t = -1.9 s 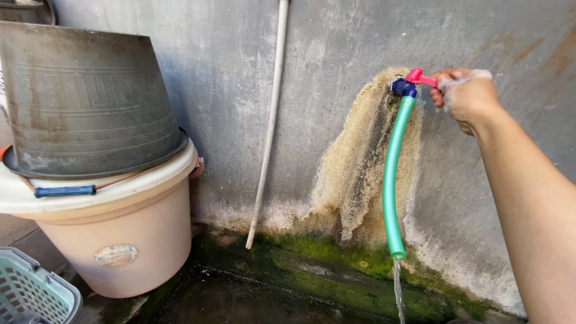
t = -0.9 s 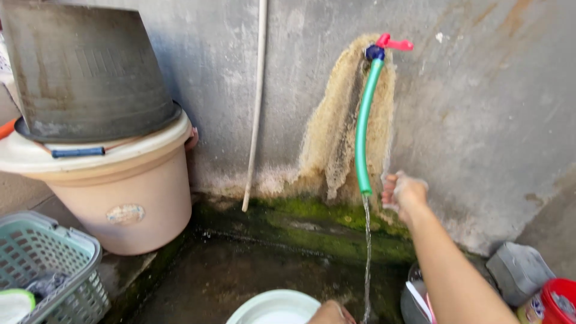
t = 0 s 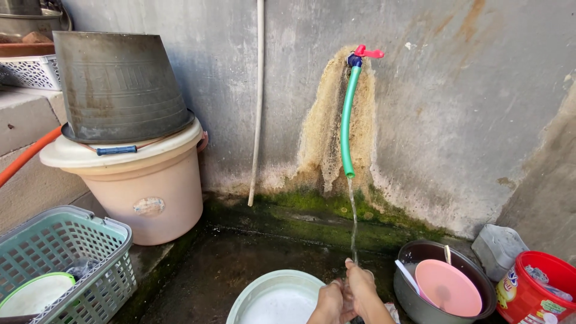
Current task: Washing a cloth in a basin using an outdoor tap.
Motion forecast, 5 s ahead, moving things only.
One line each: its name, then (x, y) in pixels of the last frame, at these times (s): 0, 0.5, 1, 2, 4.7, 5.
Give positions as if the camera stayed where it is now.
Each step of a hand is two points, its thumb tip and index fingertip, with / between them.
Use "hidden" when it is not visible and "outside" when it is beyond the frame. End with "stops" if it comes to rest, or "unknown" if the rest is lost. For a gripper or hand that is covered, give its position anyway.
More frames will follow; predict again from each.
pale green plastic basin: (277, 302) (277, 302) (277, 302) (277, 302) outside (319, 321)
right hand: (349, 259)/(348, 274) (349, 274)/(343, 280) (347, 271)/(342, 284) (357, 267)/(351, 265) (368, 295)/(373, 310) (365, 286)/(371, 297)

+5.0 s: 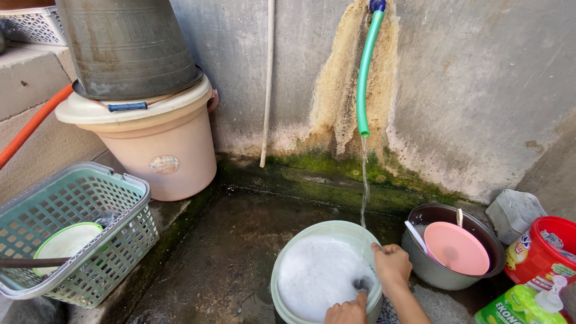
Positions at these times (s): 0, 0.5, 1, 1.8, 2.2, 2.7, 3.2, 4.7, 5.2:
pale green plastic basin: (328, 274) (323, 272) (325, 272) (321, 268) (319, 267) (317, 268) (320, 268) (321, 267) (316, 263)
left hand: (358, 307)/(358, 298) (357, 307)/(353, 295) (360, 309)/(358, 293) (353, 306)/(353, 290) (349, 302)/(349, 282) (348, 301)/(347, 284) (351, 303)/(349, 285) (355, 297)/(352, 288) (348, 304)/(348, 294)
right hand: (374, 245)/(379, 256) (365, 235)/(372, 242) (369, 239)/(375, 246) (360, 232)/(367, 239) (356, 229)/(363, 227) (353, 227)/(360, 226) (356, 229)/(363, 227) (354, 226)/(362, 223) (359, 231)/(366, 228)

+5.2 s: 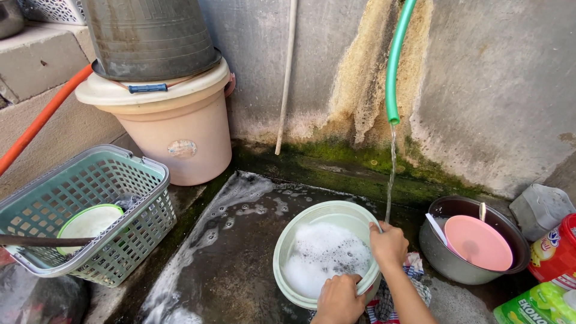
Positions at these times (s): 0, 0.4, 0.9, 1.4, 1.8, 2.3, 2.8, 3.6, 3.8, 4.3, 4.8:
left hand: (360, 297)/(359, 287) (359, 290)/(355, 282) (365, 285)/(363, 277) (363, 280)/(361, 275) (367, 279)/(363, 281) (366, 278)/(360, 282) (365, 277)/(358, 284) (356, 272)/(350, 279) (355, 272)/(350, 281) (349, 270)/(345, 280) (342, 271)/(339, 283)
right hand: (373, 224)/(380, 222) (367, 218)/(375, 216) (370, 215)/(378, 213) (362, 211)/(370, 207) (360, 210)/(369, 207) (359, 210)/(368, 207) (357, 209)/(365, 206) (344, 205)/(353, 204) (342, 206)/(351, 204) (332, 206)/(339, 204) (323, 207)/(331, 204)

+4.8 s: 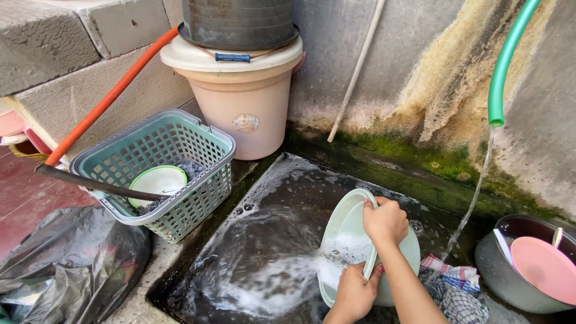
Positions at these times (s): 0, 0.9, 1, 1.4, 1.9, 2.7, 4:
pale green plastic basin: (363, 249) (356, 241) (356, 240) (358, 239) (366, 254) (407, 269) (388, 279)
left hand: (380, 268)/(374, 279) (344, 247)/(348, 262) (342, 247)/(348, 262) (349, 253)/(353, 266) (388, 280)/(377, 285) (396, 292)/(380, 269) (347, 258)/(335, 248)
right hand: (367, 201)/(375, 199) (323, 199)/(332, 194) (323, 199)/(330, 193) (331, 206)/(339, 194) (386, 226)/(394, 210) (456, 291)/(466, 283) (437, 309)/(434, 315)

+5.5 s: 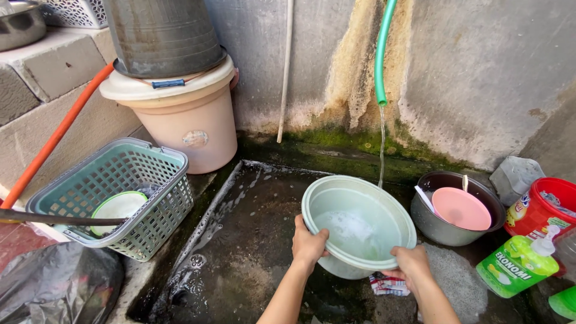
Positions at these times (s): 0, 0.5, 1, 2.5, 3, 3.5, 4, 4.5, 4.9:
pale green plastic basin: (357, 227) (356, 226) (351, 228) (336, 250) (338, 251) (337, 247) (333, 234) (333, 226) (337, 220)
left hand: (325, 232)/(309, 216) (341, 251)/(308, 225) (320, 241)/(302, 212) (312, 242)/(296, 231) (316, 243)/(291, 251) (308, 261)/(294, 264) (305, 274)/(316, 275) (312, 269)/(323, 268) (309, 250)/(284, 241)
right hand: (392, 249)/(395, 253) (378, 257)/(379, 258) (388, 262)/(406, 253) (375, 262)/(376, 262) (366, 233)/(383, 233) (354, 226)/(367, 211) (310, 215)/(317, 197) (306, 214)/(311, 195) (368, 240)/(384, 235)

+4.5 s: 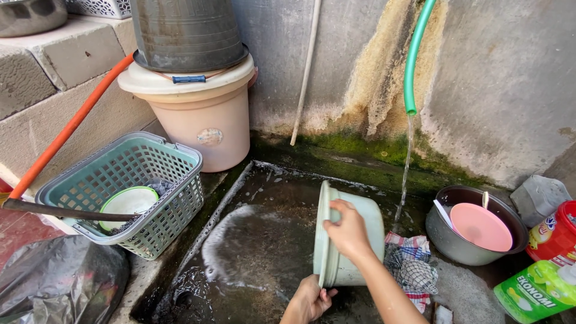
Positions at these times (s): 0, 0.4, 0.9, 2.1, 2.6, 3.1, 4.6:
pale green plastic basin: (348, 237) (354, 232) (368, 250) (362, 259) (357, 239) (352, 231) (349, 250)
left hand: (321, 279)/(333, 279) (323, 260)/(297, 248) (331, 256)/(312, 245) (325, 250)/(312, 253) (333, 277)/(341, 285) (335, 273)/(343, 279) (314, 271)/(307, 270)
right hand: (324, 223)/(328, 204) (386, 255)/(402, 251) (394, 272)/(408, 279) (397, 244)/(401, 258) (340, 221)/(351, 224) (345, 214)/(357, 213) (405, 280)/(396, 293)

